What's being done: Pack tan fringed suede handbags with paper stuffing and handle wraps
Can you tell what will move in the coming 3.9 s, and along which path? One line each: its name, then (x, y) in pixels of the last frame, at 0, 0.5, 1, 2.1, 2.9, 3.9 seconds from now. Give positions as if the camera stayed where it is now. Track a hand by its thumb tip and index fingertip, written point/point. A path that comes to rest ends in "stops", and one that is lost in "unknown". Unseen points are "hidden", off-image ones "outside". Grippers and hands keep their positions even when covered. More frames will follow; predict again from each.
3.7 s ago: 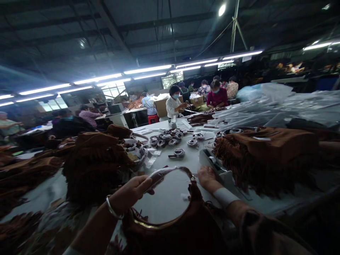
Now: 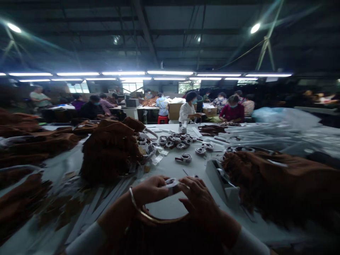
tan fringed suede handbag: (167, 232) (184, 224) (187, 220) (167, 234) (165, 239) (166, 239)
right hand: (183, 197)/(178, 186) (231, 180)/(233, 186) (233, 183)/(236, 186) (178, 184)/(180, 191) (168, 184)/(175, 193) (168, 184)/(168, 186)

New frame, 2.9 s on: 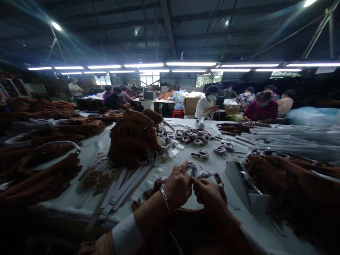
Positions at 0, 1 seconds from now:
left hand: (190, 186)/(191, 179) (192, 176)/(188, 183)
right hand: (191, 176)/(196, 186) (190, 176)/(189, 178)

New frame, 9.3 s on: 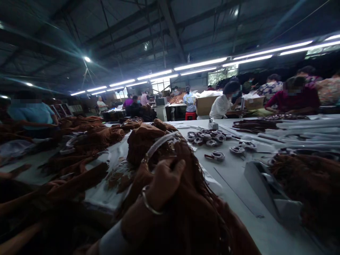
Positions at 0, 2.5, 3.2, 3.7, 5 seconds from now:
tan fringed suede handbag: (186, 202) (177, 198) (169, 183) stops
translucent white plastic strip: hidden (215, 177) (204, 183) (204, 187) (205, 188)
left hand: (183, 163)/(183, 163) (176, 160)/(178, 156) (168, 149)/(172, 148) stops
right hand: (223, 199)/(208, 195) (217, 219)/(216, 223) (213, 220)/(212, 226) (216, 224)/(210, 227) (220, 251)/(213, 236)

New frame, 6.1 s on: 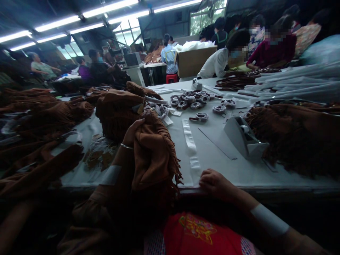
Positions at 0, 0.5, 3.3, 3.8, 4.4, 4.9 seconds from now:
tan fringed suede handbag: (154, 156) (154, 156) (204, 156) (196, 157) (186, 155) (187, 153)
left hand: (146, 119)/(149, 117) (145, 120)/(148, 116) (197, 131)/(194, 128) (175, 148)/(173, 151) (162, 147)/(162, 146) (185, 183)/(185, 170)

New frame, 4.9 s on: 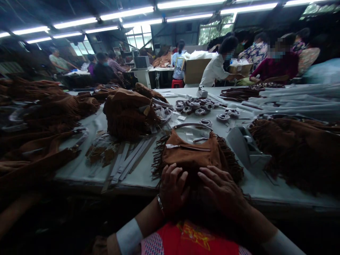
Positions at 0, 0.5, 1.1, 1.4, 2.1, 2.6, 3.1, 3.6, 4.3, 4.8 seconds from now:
tan fringed suede handbag: (191, 157) (194, 160) stops
left hand: (188, 186)/(188, 174) (185, 199)/(187, 201) (179, 186)/(172, 188) (186, 173)/(186, 166) (184, 171)/(184, 161) (189, 177)/(178, 169) (190, 176)/(178, 168) (192, 173)/(187, 168) (195, 177)/(185, 170) (193, 183)/(184, 175)
right hand: (211, 186)/(199, 174) (221, 203)/(212, 199) (235, 192)/(238, 199) (227, 190)/(231, 195) (218, 175)/(210, 165) (214, 165)/(218, 173) (205, 171)/(202, 168) (201, 161)/(211, 169) (198, 173)/(200, 174) (201, 175)/(201, 175)

